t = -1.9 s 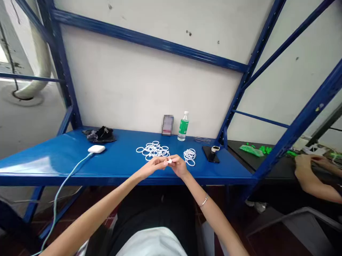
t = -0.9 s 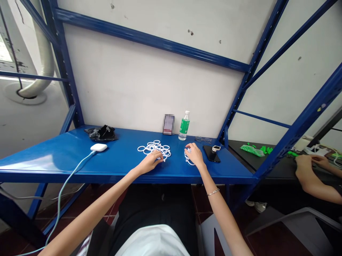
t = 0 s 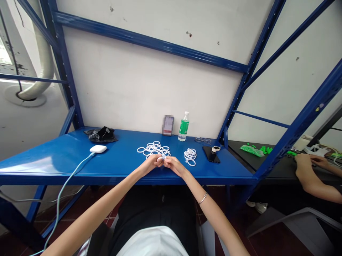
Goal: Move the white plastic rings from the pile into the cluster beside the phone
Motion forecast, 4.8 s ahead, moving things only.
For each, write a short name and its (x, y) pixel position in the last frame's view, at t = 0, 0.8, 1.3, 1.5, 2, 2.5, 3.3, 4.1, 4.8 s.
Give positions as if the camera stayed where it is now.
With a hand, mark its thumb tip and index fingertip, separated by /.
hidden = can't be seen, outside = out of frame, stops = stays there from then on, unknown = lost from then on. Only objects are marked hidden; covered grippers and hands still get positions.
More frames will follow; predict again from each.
white plastic ring: (163, 160) (187, 150) hidden hidden hidden hidden hidden hidden hidden
white plastic ring: hidden (157, 156) (163, 160) (165, 162) (161, 162) (167, 159) (187, 152) hidden hidden
white plastic ring: hidden hidden hidden hidden hidden (150, 158) (151, 158) (163, 159) (166, 160)
left hand: (162, 154)/(158, 162) (160, 158)/(159, 159) (167, 161)/(168, 163) (168, 163)/(170, 165) (165, 154)/(164, 156) (165, 154)/(167, 157) (153, 160)/(150, 161) (163, 154)/(161, 160) (168, 155)/(157, 164)
right hand: (165, 159)/(168, 164) (189, 149)/(189, 150) (164, 160)/(163, 162) (164, 158)/(163, 165) (162, 158)/(164, 163) (169, 154)/(174, 161) (190, 157)/(190, 158) (167, 159)/(168, 159) (168, 159)/(173, 162)

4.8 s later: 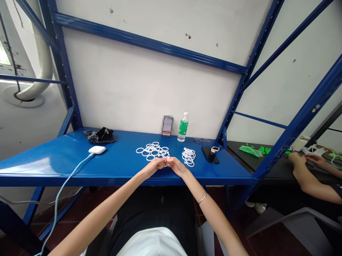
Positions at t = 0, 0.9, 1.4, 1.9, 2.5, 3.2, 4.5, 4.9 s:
white plastic ring: (166, 161) (186, 151) hidden hidden hidden hidden hidden hidden
white plastic ring: hidden (151, 156) (154, 156) (163, 159) (169, 159) (188, 149) hidden hidden
white plastic ring: hidden hidden hidden (146, 153) (146, 153) (147, 153) (163, 162) (164, 156)
left hand: (167, 156)/(156, 164) (157, 157)/(156, 156) (154, 157)/(153, 160) (165, 157)/(161, 161) (170, 158)/(161, 166) (151, 155)/(151, 155) (165, 154)/(159, 163) (162, 150)/(157, 159)
right hand: (167, 159)/(173, 163) (188, 151)/(189, 156) (187, 156)/(187, 158) (162, 160)/(163, 163) (168, 155)/(175, 162) (188, 147)/(189, 152) (163, 160)/(163, 165) (168, 154)/(168, 160)

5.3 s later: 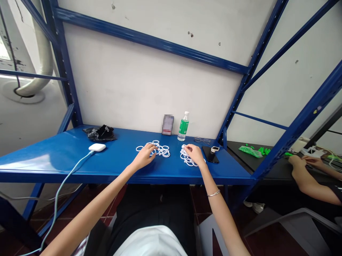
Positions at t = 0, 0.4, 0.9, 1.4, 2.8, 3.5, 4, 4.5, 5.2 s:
white plastic ring: hidden (150, 152) (163, 152) (169, 154) (167, 156) (174, 150) (187, 150) hidden hidden
white plastic ring: (139, 149) (139, 149) (139, 149) (139, 149) (139, 149) (139, 149) (141, 149) (156, 149) (165, 160)
left hand: (158, 152)/(160, 150) (151, 154)/(154, 151) (161, 150)/(164, 152) (167, 157)/(169, 159) (167, 153)/(164, 161) (163, 152)/(167, 150) (141, 150)/(141, 151) (158, 150)/(157, 152) (168, 156)/(168, 163)
right hand: (184, 147)/(183, 151) (189, 152)/(188, 154) (169, 155)/(168, 157) (169, 152)/(169, 154) (167, 154)/(169, 159) (176, 148)/(178, 151) (192, 152)/(191, 151) (174, 152)/(173, 150) (165, 155)/(166, 157)

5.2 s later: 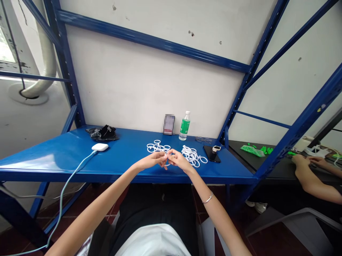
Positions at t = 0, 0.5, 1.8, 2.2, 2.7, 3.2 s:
white plastic ring: (167, 159) (166, 162) (186, 149) hidden hidden hidden
white plastic ring: hidden hidden (156, 150) (168, 153) (168, 160) (167, 153)
left hand: (170, 156)/(169, 162) (170, 153)/(161, 164) (160, 151)/(158, 153) (166, 152)/(167, 153) (169, 153)/(165, 165) (165, 150)/(166, 155)
right hand: (167, 155)/(167, 157) (167, 151)/(168, 163) (189, 147)/(188, 150) (170, 151)/(169, 154) (168, 159)/(169, 166) (172, 151)/(172, 157)

